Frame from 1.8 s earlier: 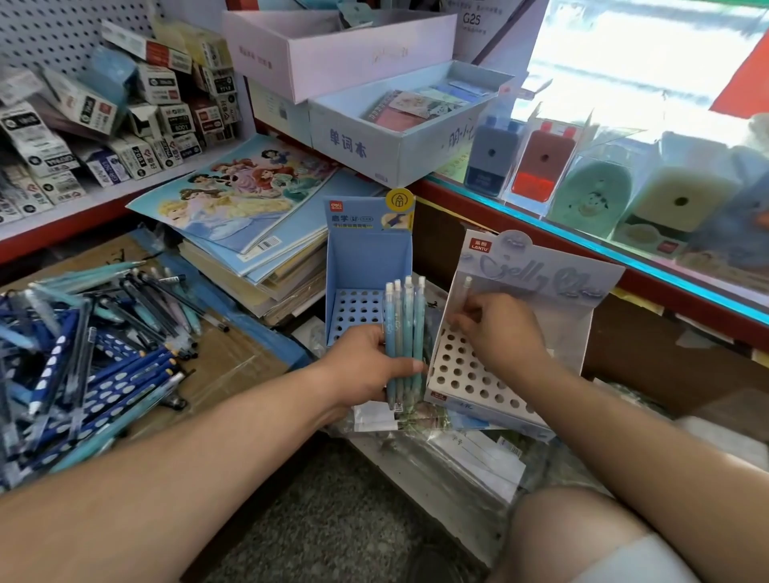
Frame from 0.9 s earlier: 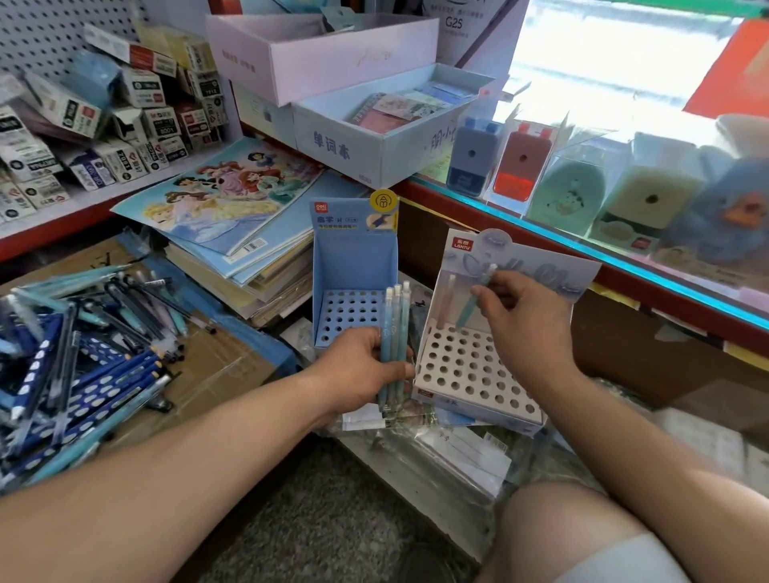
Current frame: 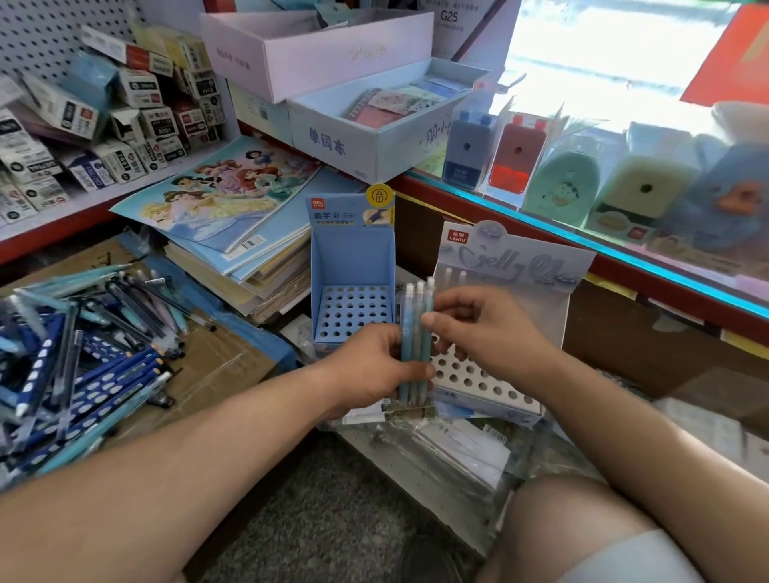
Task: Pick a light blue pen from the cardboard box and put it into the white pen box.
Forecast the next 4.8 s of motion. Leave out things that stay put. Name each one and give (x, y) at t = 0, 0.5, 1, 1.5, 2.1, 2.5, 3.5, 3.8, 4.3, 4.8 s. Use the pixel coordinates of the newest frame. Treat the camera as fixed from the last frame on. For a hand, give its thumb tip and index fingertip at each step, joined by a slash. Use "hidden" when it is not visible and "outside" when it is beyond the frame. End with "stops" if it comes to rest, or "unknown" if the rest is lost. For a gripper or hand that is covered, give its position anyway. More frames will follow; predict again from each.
mint green pen: (427, 337) (485, 288) (469, 300) (483, 298) stops
pale grey pen: (417, 338) (399, 337) (406, 336) (431, 347) (499, 295) (487, 303) (496, 302) stops
light blue pen: (407, 339) (392, 338) (393, 336) (413, 342) (406, 329) (421, 328) (517, 296) (514, 298) (499, 307) (507, 293)
left hand: (432, 370)/(437, 356) (418, 369)/(416, 357) (421, 370)/(415, 350) (440, 382)/(440, 357) (427, 370)/(408, 338) (426, 350)/(423, 334) (439, 350)/(417, 315) (438, 375)/(425, 335) (438, 374)/(425, 337) (388, 339)/(363, 297)
right hand: (423, 316)/(421, 312) (488, 278)/(486, 265) (472, 298)/(469, 291) (427, 320)/(426, 324) (502, 284)/(497, 277) (487, 296)/(484, 300) (525, 279)/(522, 268) (522, 285)/(517, 273) (501, 300)/(499, 308) (405, 340)/(409, 325)

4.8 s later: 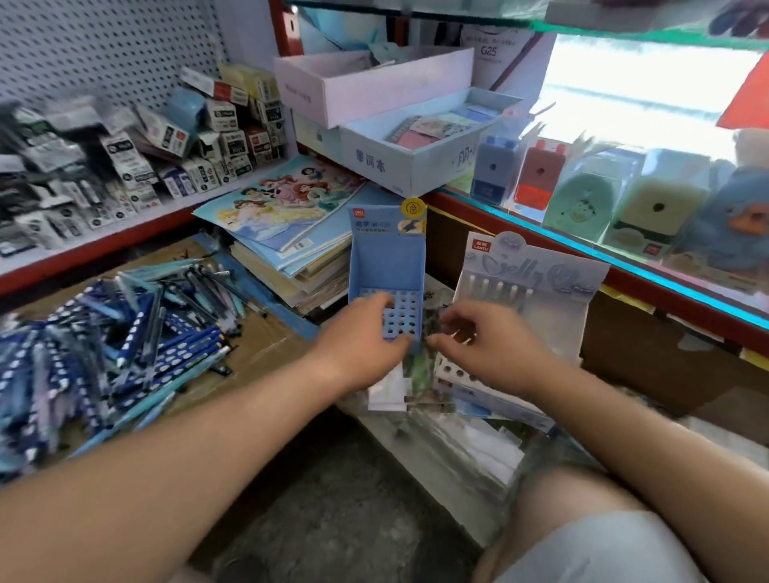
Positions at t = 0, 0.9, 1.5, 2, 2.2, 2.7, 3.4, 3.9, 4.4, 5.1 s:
light teal pen: (162, 394) (139, 403) (140, 382) (75, 423) outside (21, 438) (14, 498) outside outside outside
light blue pen: hidden (114, 451) (114, 451) (114, 451) (113, 452) (124, 455) (48, 495) outside outside outside
left hand: (415, 332)/(396, 295) (80, 439)/(58, 407) (60, 424)/(58, 411) (67, 451)/(71, 450) (19, 459)/(15, 463) (48, 464)/(42, 462) (53, 536)/(69, 484) outside outside outside
right hand: (430, 335)/(435, 323) (174, 385)/(176, 373) (179, 374)/(176, 370) (122, 393)/(137, 367) (149, 421)/(140, 410) (156, 431)/(150, 420) (25, 440)/(57, 452) outside/(18, 494) outside/(15, 495) outside/(15, 562)

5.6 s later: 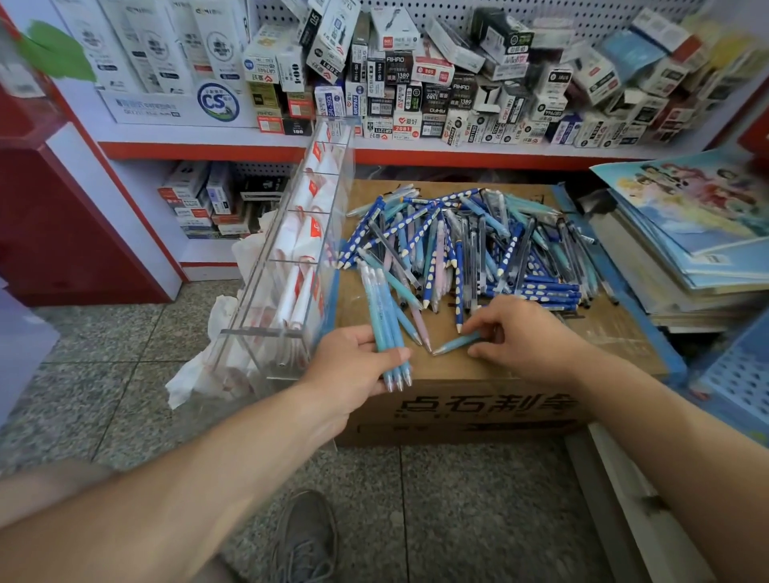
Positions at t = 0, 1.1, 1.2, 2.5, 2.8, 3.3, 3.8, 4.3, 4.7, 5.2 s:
light teal pen: (375, 326) (391, 324) (388, 317) (365, 320) (364, 318) (374, 306) (578, 303) outside outside outside
light blue pen: (384, 327) (404, 326) (399, 318) (374, 320) (373, 317) (384, 307) (615, 315) outside outside outside
light blue pen: (394, 327) (414, 328) (409, 320) (383, 322) (381, 319) (393, 310) (611, 318) outside outside outside
light blue pen: (463, 341) (432, 309) (431, 332) (391, 324) (390, 324) (407, 315) (640, 335) outside outside outside
light teal pen: (393, 281) (393, 281) (393, 281) (393, 281) (387, 276) (421, 250) (689, 267) outside outside outside
left hand: (409, 352)/(408, 333) (432, 354)/(433, 335) (430, 348)/(432, 328) (405, 355)/(401, 333) (403, 351)/(398, 333) (420, 342)/(415, 324) (615, 367)/(617, 344) outside outside outside
right hand: (467, 349)/(462, 335) (460, 330)/(472, 334) (434, 348)/(444, 351) (411, 315)/(412, 319) (400, 302)/(414, 294) (448, 294)/(450, 299) (706, 342)/(697, 321) outside outside outside

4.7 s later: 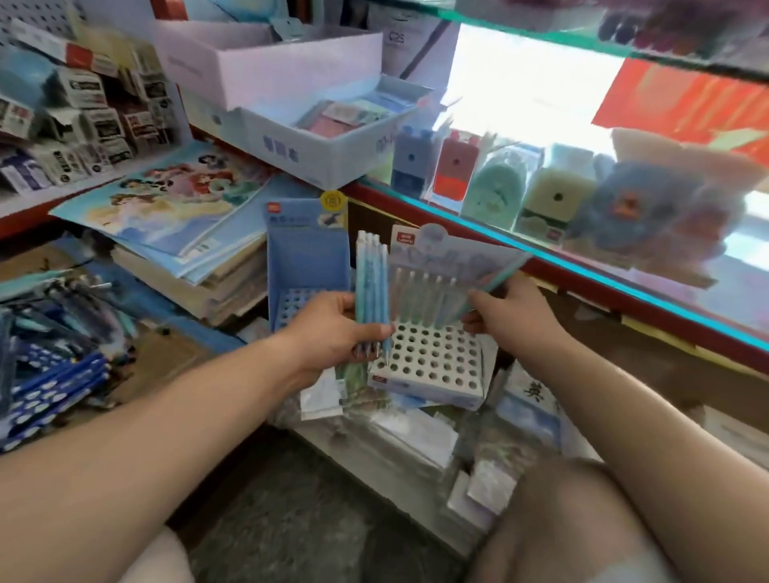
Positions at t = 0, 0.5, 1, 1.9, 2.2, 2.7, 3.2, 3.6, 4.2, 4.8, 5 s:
light teal pen: (361, 288) (361, 294) (370, 300) (395, 315) (403, 315) (396, 314) stops
light blue pen: (369, 290) (369, 296) (377, 302) (404, 317) (413, 318) (403, 316) stops
light blue pen: (376, 292) (377, 298) (385, 304) (412, 319) (421, 320) (411, 317) (407, 318) (410, 317) (495, 295) (489, 308) (487, 311)
light blue pen: (384, 302) (384, 306) (392, 313) (419, 328) (431, 328) (487, 300) (478, 304) stops
light teal pen: (490, 286) (471, 298) (463, 301) hidden hidden hidden hidden hidden hidden hidden hidden
left hand: (392, 331)/(389, 311) (387, 338)/(384, 317) (393, 346)/(392, 324) (412, 365)/(419, 344) (416, 368)/(424, 347) (412, 362)/(415, 341) (410, 361)/(411, 340) (414, 363)/(414, 343) (414, 362)/(418, 337) (409, 361)/(406, 339) (408, 363)/(408, 343)
right hand: (467, 281)/(468, 269) (468, 298)/(467, 282) (461, 301)/(458, 302) (435, 286)/(431, 294) (442, 305)/(437, 302) (492, 286)/(498, 283) (484, 289)/(485, 289) (479, 298)/(484, 311) (497, 282)/(501, 276) (493, 292)/(494, 293) (489, 296)/(490, 298)

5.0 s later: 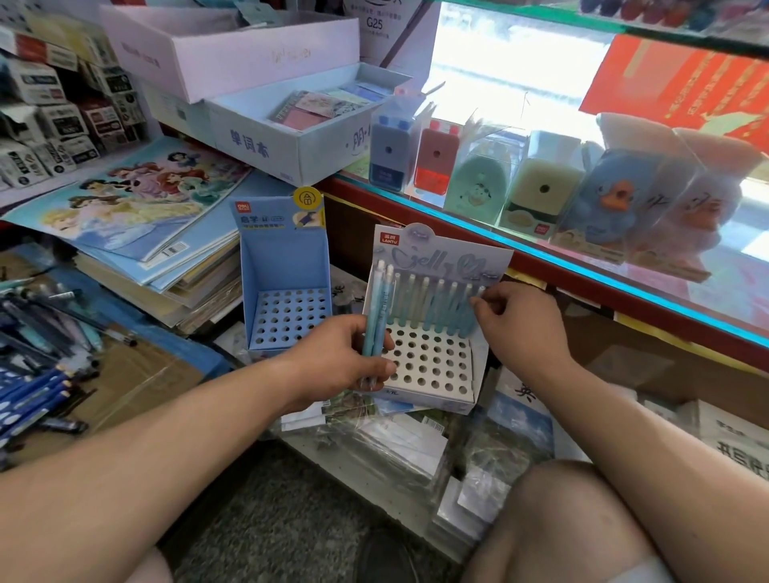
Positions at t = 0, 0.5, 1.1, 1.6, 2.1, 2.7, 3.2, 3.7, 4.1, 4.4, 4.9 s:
light teal pen: (373, 315) (373, 317) (371, 315) (339, 304) (333, 304) (341, 311) (350, 311) (407, 287) (399, 293) stops
light blue pen: (382, 319) (383, 320) (380, 319) (386, 299) (381, 293) (376, 296) stops
left hand: (390, 369)/(391, 347) (392, 371)/(393, 349) (391, 370)/(391, 349) (359, 366)/(362, 335) (333, 347)/(326, 335) (340, 354)/(341, 346) (349, 351)/(350, 343) (373, 357)/(357, 332) (369, 368)/(364, 331) (370, 367)/(365, 330) (358, 365)/(349, 333)
right hand: (476, 295)/(477, 296) (475, 292)/(479, 287) (475, 285)/(486, 291) (396, 272)/(392, 272) (389, 272)/(383, 277) (385, 278)/(385, 279) (400, 296)/(392, 302) (411, 274)/(414, 270) (403, 279)/(405, 279) (396, 295)/(398, 293) (379, 329)/(388, 333)

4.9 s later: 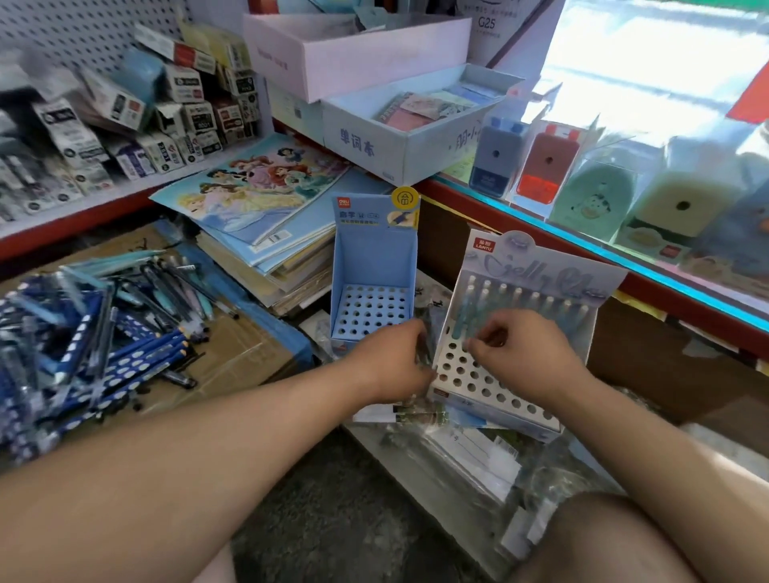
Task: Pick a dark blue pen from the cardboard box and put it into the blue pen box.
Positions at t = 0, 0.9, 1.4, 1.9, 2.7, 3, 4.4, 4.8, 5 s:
dark blue dotted pen: hidden (111, 396) (132, 388) (76, 400) (34, 445) (37, 447) (37, 425) (21, 445) (16, 446)
dark blue dotted pen: hidden (91, 389) (91, 389) (91, 389) (138, 368) (141, 367) (66, 432) (35, 443) (32, 443)
left hand: (438, 371)/(432, 337) outside outside (31, 422)/(46, 389) (46, 439)/(63, 430) (49, 439)/(66, 430) (42, 424)/(77, 400) (40, 451)/(50, 435) (35, 443)/(51, 429)
right hand: (465, 338)/(474, 344) (154, 375)/(153, 361) (169, 372)/(171, 362) (85, 349)/(91, 354) (158, 348)/(183, 347) (166, 353)/(183, 348) (29, 344)/(34, 343) (167, 326)/(185, 335) (157, 339)/(183, 343)

